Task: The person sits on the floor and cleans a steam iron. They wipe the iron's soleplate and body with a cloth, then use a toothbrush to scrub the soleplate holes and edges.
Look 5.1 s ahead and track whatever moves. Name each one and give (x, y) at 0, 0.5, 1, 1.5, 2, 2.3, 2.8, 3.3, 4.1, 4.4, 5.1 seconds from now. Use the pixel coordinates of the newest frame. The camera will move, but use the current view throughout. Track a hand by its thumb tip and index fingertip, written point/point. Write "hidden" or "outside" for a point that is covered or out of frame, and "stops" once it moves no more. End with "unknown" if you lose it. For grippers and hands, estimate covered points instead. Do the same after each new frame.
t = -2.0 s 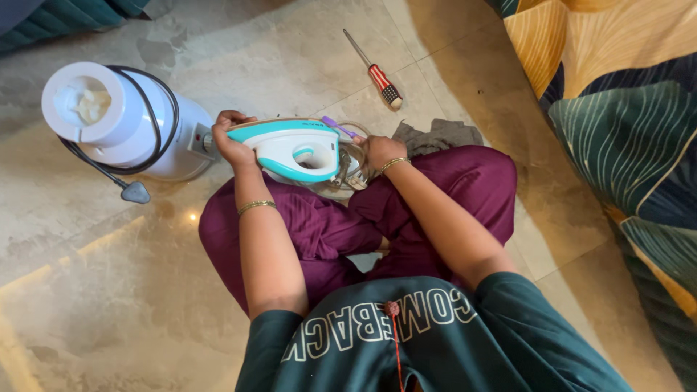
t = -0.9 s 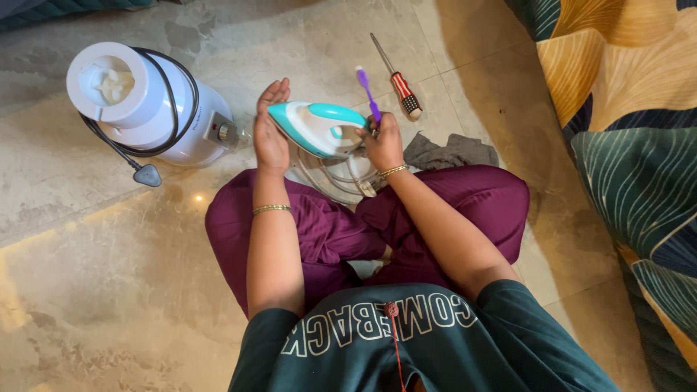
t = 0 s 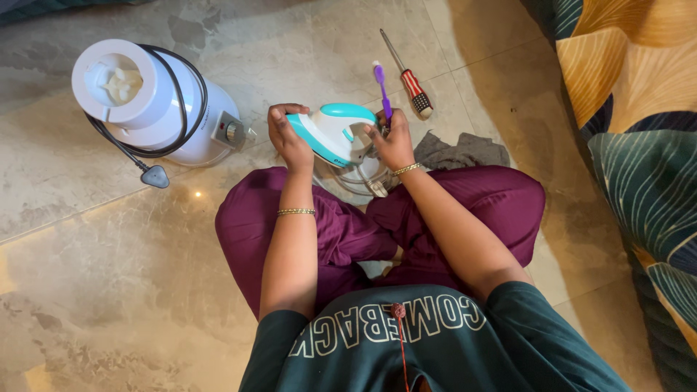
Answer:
white and turquoise iron: (332, 133) (330, 123) (331, 124) (334, 126) (329, 123) (331, 120) (332, 118) stops
purple toothbrush: (383, 93) (332, 119) (324, 136) (321, 143) (330, 158) (317, 152) (331, 152) (356, 153) (340, 148) (336, 147) (343, 144)
left hand: (274, 113)/(297, 113) (260, 113)/(285, 110) (258, 111)/(283, 110) (264, 108)/(288, 109) (250, 111)/(274, 111) (252, 109)/(276, 109) (253, 108)/(277, 108) (251, 109)/(274, 109) stops
right hand: (367, 127)/(382, 119) (354, 142)/(364, 143) (352, 156)/(360, 159) (351, 158)/(360, 162) (363, 164)/(375, 166) (353, 165)/(368, 170) (362, 162)/(372, 168) (383, 163)/(396, 170) (364, 160)/(376, 171) (360, 160)/(372, 169) (362, 158)/(373, 164)

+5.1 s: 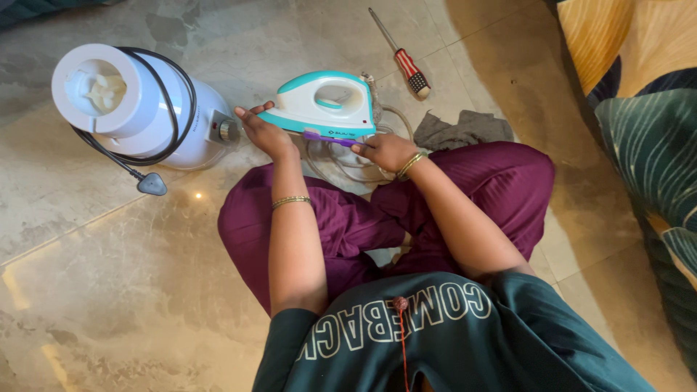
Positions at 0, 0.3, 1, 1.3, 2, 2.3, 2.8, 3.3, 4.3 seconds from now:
white and turquoise iron: (321, 108) (321, 109) (346, 109) (349, 109) (355, 111) (363, 113) (363, 99) (370, 97) (350, 103)
purple toothbrush: (330, 139) (369, 132) (489, 71) (481, 77) stops
grey cloth: (463, 131) (463, 131) (463, 131) (463, 131) (483, 124) (453, 113) (431, 112) (412, 122) (400, 116)
left hand: (236, 113)/(260, 110) (234, 117)/(256, 114) (289, 108)/(281, 112) (317, 107)/(292, 105) (342, 115)/(304, 103) (359, 120)/(324, 100) (357, 94)/(319, 72) (366, 87)/(333, 66) (344, 92)/(304, 72)
right hand: (354, 149)/(367, 155) (407, 154)/(406, 151) (480, 76)/(495, 72) (463, 97)/(480, 80) (440, 95)/(449, 95) (450, 79)/(460, 81) (440, 78)/(444, 84) (413, 93)/(420, 90) (397, 89)/(404, 87)

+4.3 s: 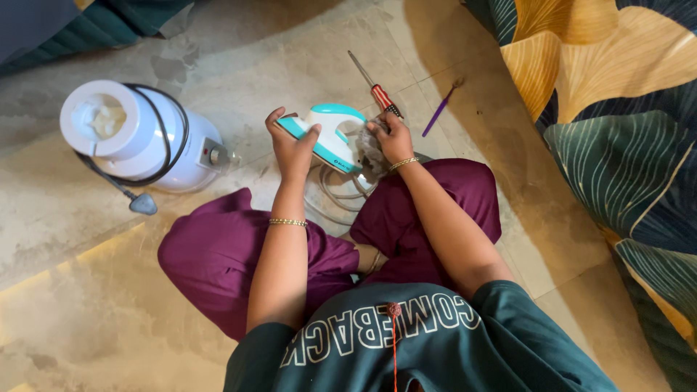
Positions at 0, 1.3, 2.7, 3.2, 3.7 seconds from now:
grey cloth: (372, 149) (362, 143) (361, 140) (411, 118) (422, 127)
left hand: (318, 127)/(283, 110) (317, 125)/(292, 109) (299, 116)/(288, 115) stops
right hand: (369, 125)/(376, 124) (362, 127)/(368, 136) (367, 122)/(374, 126) (441, 100)/(456, 101) (448, 92)/(466, 98)

